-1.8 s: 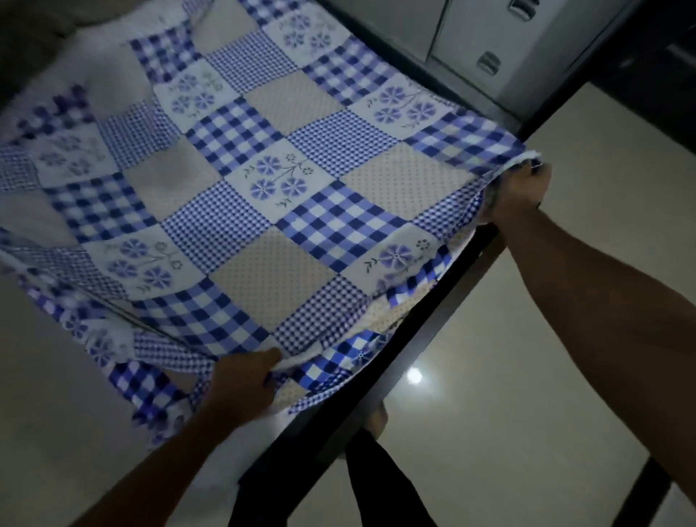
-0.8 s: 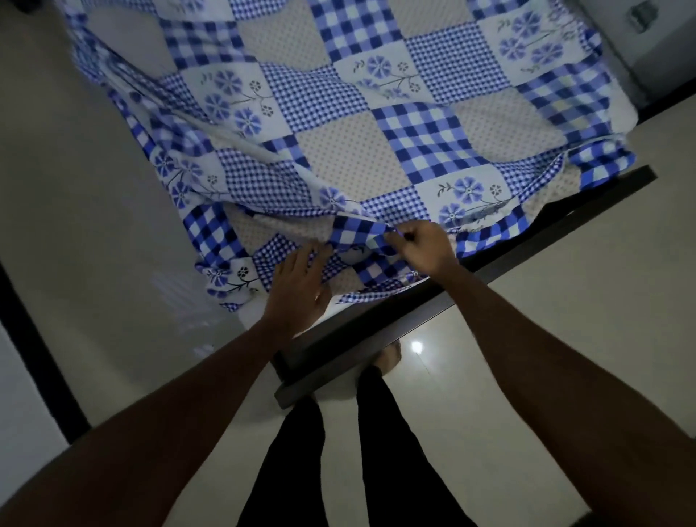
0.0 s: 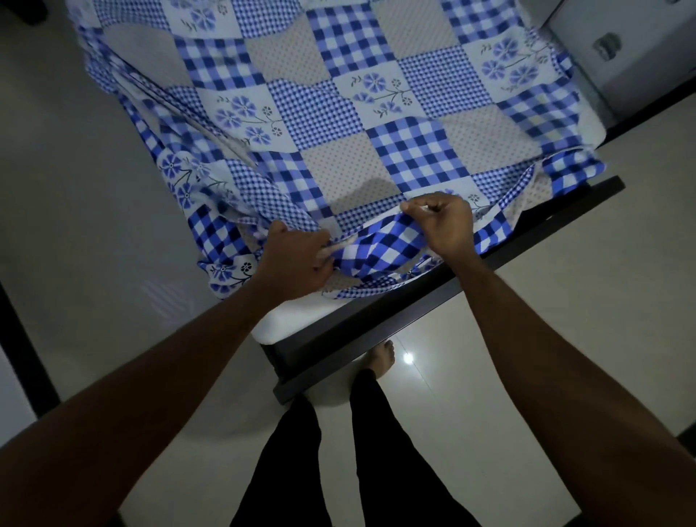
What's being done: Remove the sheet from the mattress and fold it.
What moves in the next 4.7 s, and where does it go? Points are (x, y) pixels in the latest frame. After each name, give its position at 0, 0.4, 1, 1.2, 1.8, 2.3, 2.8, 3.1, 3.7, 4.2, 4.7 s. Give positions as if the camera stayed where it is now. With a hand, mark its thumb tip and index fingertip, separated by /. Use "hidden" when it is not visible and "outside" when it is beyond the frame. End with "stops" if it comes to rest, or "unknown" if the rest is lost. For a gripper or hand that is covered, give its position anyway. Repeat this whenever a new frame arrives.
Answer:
blue and white patchwork bed sheet: (337, 136) (329, 137) (338, 134) (333, 142) (318, 164) (314, 174) (324, 195) (309, 197) (333, 209) (367, 197) (397, 171)
left hand: (329, 259)/(317, 255) (236, 264)/(226, 264) (215, 185)/(218, 177) (228, 197)/(236, 193) (213, 241)/(206, 244) (225, 235)/(219, 244) (237, 275)/(233, 276) (248, 337)/(251, 326) (249, 372)/(251, 356) (320, 382)/(302, 373) (468, 272)/(481, 246)
right hand: (406, 205)/(406, 211) (420, 216)/(415, 223) (275, 290)/(262, 269) (278, 251)/(289, 251) (266, 313)/(263, 284) (262, 303)/(267, 308) (284, 342)/(269, 321) (246, 358)/(258, 346) (360, 308)/(354, 297) (440, 302)/(426, 287) (574, 243)/(577, 234)

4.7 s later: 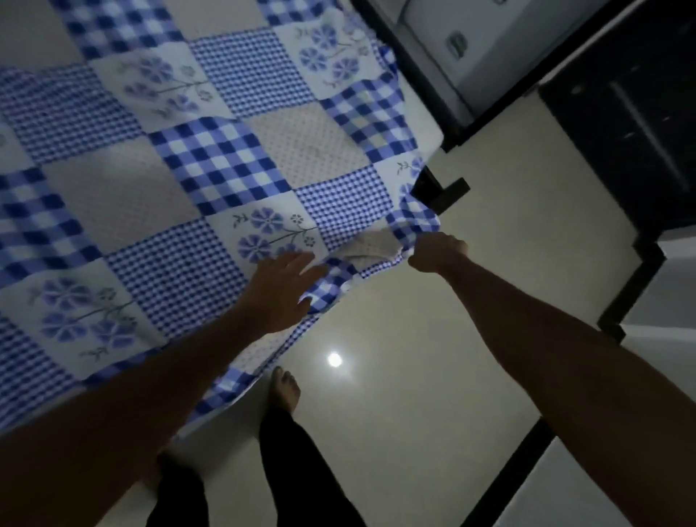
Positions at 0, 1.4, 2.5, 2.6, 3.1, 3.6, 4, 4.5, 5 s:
blue and white patchwork bed sheet: (190, 190) (41, 112) outside outside outside outside outside (59, 290) (137, 283)
left hand: (301, 308)/(316, 274) (9, 171)/(34, 159) outside outside outside outside outside outside outside/(58, 484)
right hand: (417, 257)/(423, 246) (217, 185)/(226, 178) outside outside outside outside outside (62, 269)/(83, 262) (200, 359)/(209, 357)

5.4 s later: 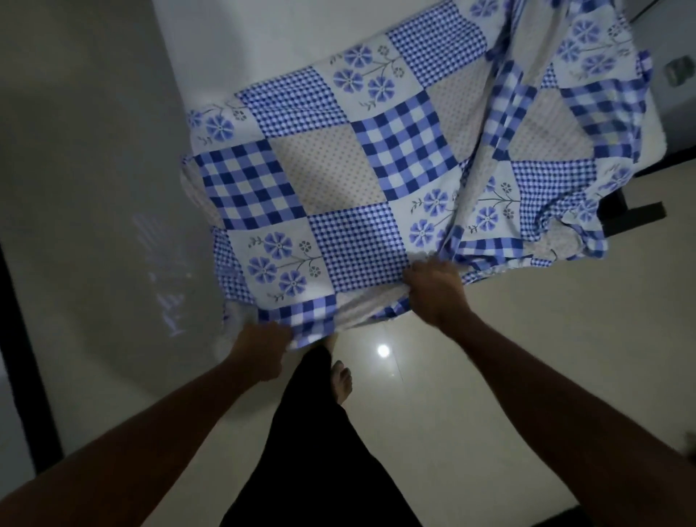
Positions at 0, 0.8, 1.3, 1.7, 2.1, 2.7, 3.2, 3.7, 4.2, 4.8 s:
blue and white patchwork bed sheet: (413, 179) (446, 154) (512, 128) (537, 113) (530, 120) (520, 171) (520, 153) (512, 146) (519, 154) (575, 116)
left hand: (279, 353)/(285, 341) (512, 88)/(496, 70) (568, 48)/(542, 22) (585, 24)/(576, 10) (664, 106)/(640, 107) (653, 260)/(663, 242) (581, 205)/(558, 185) (597, 134)/(579, 146) (565, 24)/(547, 1) outside
right hand: (416, 293)/(414, 290) (581, 16)/(581, 6) outside outside outside outside (650, 149)/(659, 133) (648, 149)/(640, 151) outside outside

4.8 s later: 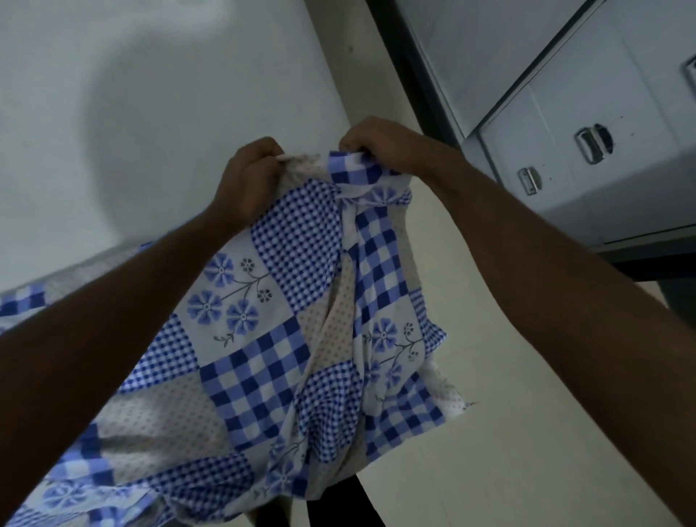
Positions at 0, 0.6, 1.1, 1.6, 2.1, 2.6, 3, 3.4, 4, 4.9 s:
blue and white patchwork bed sheet: (250, 348) (268, 359) (278, 356) (275, 359) (151, 444) outside (38, 475) outside outside outside
left hand: (278, 167)/(282, 174) (337, 203)/(333, 173) (407, 231)/(395, 175) (396, 214)/(420, 229) (236, 265)/(255, 251) outside/(11, 337) (41, 340)/(86, 318) outside outside outside
right hand: (358, 164)/(363, 174) (407, 198)/(417, 186) (427, 326)/(416, 328) (403, 306)/(421, 275) (335, 412)/(339, 427) (222, 455)/(275, 413) (232, 445)/(271, 426) outside outside outside

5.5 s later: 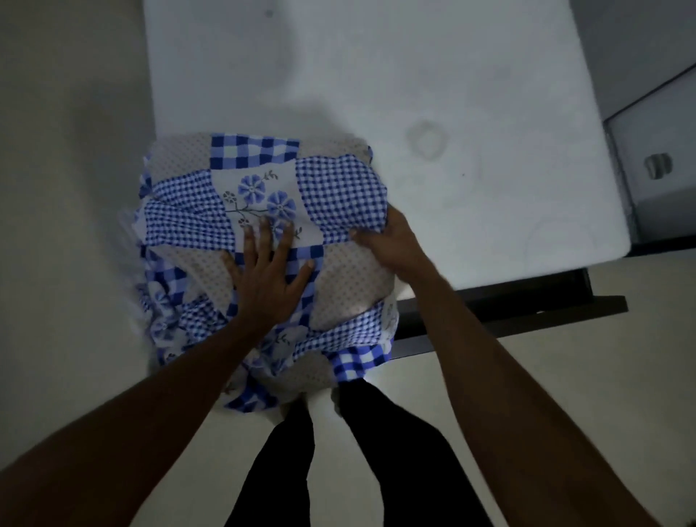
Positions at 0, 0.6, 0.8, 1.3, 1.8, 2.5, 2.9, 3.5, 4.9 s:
blue and white patchwork bed sheet: (272, 261) (433, 166) (413, 173) (463, 179) (391, 195) (313, 202) (300, 203) (298, 203) (312, 220)
left hand: (310, 263)/(286, 225) (525, 139)/(503, 111) (479, 182)/(470, 155) (599, 72)/(535, 61) (358, 84)/(359, 88) (222, 179)/(209, 180) (263, 233)/(254, 205) (265, 314)/(256, 329) (255, 150)/(241, 112)
right hand: (352, 231)/(356, 200) (599, 72)/(607, 42) (579, 126)/(607, 112) (554, 162)/(580, 119) (359, 210)/(378, 131) (312, 260)/(324, 226) (345, 309)/(352, 280) (352, 308)/(353, 295) (311, 70)/(318, 88)

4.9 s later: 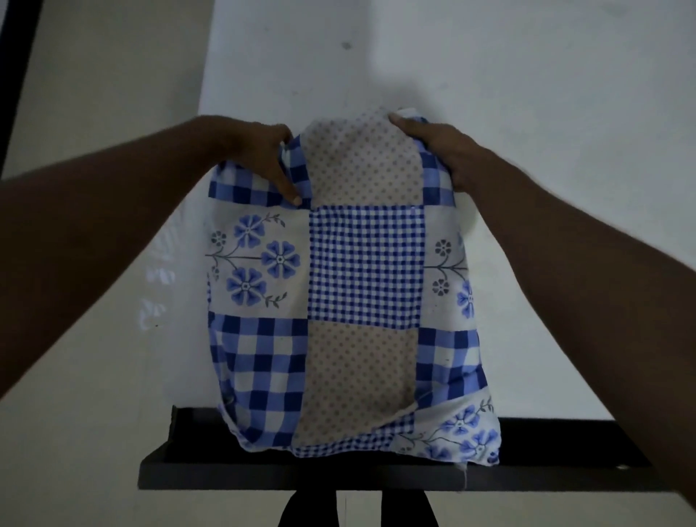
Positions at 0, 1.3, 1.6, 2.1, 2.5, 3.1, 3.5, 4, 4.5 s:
blue and white patchwork bed sheet: (348, 293) outside (382, 339) (359, 265) (359, 269) (357, 271) (359, 270) (359, 277) (356, 281)
left hand: (297, 203)/(291, 151) outside (304, 427)/(319, 393) (299, 216)/(300, 206) (305, 214)/(290, 153) (266, 250)/(215, 237) (265, 216)/(287, 234) (234, 260)/(228, 279) (254, 282)/(270, 293)
right hand: (385, 122)/(388, 140) outside (478, 366)/(460, 334) (447, 170)/(447, 175) (417, 191)/(440, 152) (457, 229)/(500, 223) (457, 237)/(439, 228) (465, 254)/(489, 244) (457, 310)/(469, 290)

